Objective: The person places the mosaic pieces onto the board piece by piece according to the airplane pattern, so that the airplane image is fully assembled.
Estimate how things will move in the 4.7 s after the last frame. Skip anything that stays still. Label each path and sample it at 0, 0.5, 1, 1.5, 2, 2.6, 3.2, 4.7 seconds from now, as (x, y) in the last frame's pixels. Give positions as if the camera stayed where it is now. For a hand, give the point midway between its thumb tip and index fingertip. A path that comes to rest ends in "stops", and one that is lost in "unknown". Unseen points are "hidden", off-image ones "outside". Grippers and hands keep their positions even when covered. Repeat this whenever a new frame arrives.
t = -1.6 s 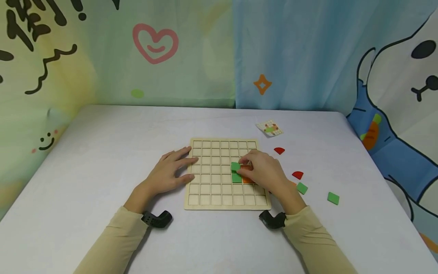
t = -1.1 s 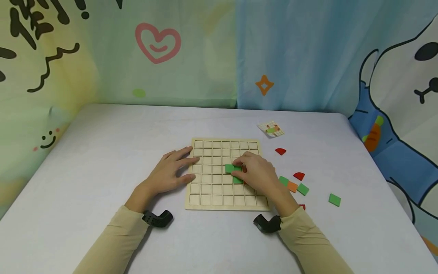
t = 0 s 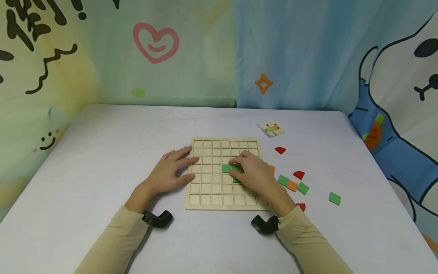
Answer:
green square tile: (283, 180) (283, 180) (283, 180) (280, 172) (280, 167) (277, 163) (259, 156) (218, 168)
right hand: (234, 167) (261, 160) (283, 179) (282, 172) (284, 168) (283, 164) (266, 158) (225, 169)

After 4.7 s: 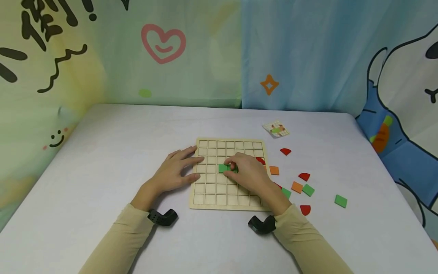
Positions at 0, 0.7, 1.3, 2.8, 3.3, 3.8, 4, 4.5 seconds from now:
green square tile: (286, 193) (286, 193) (286, 193) (287, 184) (287, 178) (285, 175) (285, 175) (277, 166)
right hand: (229, 169) (229, 169) (228, 169) (286, 173) (292, 179) (291, 176) (290, 175) (282, 167)

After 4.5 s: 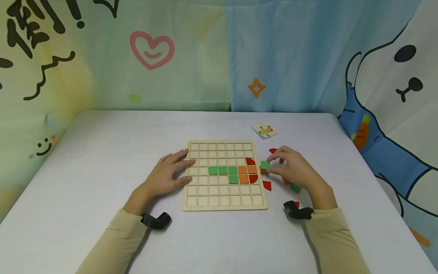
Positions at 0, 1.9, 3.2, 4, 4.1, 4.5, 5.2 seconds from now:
green square tile: (266, 165) (223, 179) stops
green square tile: (326, 196) (326, 196) (326, 196) (314, 177) (313, 176) (309, 167) (306, 162)
right hand: (270, 166) (230, 178) (301, 173) (313, 171) (313, 172) (310, 168) (309, 162)

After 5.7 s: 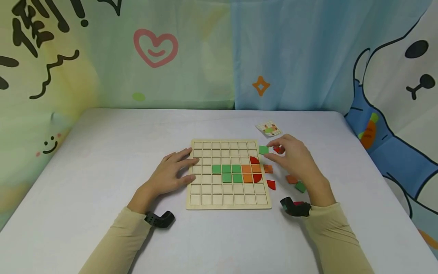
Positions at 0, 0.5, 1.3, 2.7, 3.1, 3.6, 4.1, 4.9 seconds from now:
green square tile: (264, 150) (221, 170) (218, 177) stops
green square tile: (300, 186) (300, 186) (300, 186) (300, 186) (300, 186) (300, 186) (306, 179) (305, 161)
right hand: (271, 152) (229, 171) (225, 177) (225, 178) (230, 173) (288, 163) (306, 164) (310, 161)

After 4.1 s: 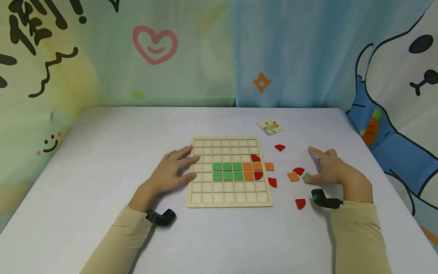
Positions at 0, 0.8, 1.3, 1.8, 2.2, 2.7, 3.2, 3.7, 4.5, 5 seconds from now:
green square tile: (307, 177) (306, 158) (306, 158) (306, 157) (298, 154) (276, 150) (244, 156) (216, 170) (209, 175) (209, 176)
right hand: (307, 162) (312, 159) (310, 158) (309, 158) (303, 155) (282, 151) (251, 157) (223, 170) (216, 174) (216, 175)

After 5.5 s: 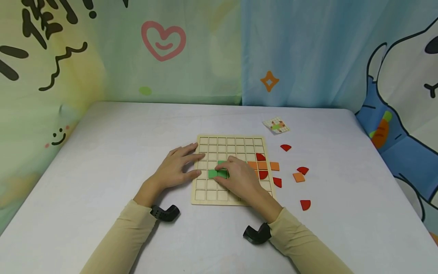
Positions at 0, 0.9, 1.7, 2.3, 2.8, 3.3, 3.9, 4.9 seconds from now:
red quarter-circle tile: (286, 148) (286, 148) (286, 148) (285, 147) (283, 145) (242, 154) (223, 158) (211, 165)
right hand: (220, 173) (220, 173) (279, 143) (288, 148) (284, 146) (243, 152) (224, 160) (215, 165)

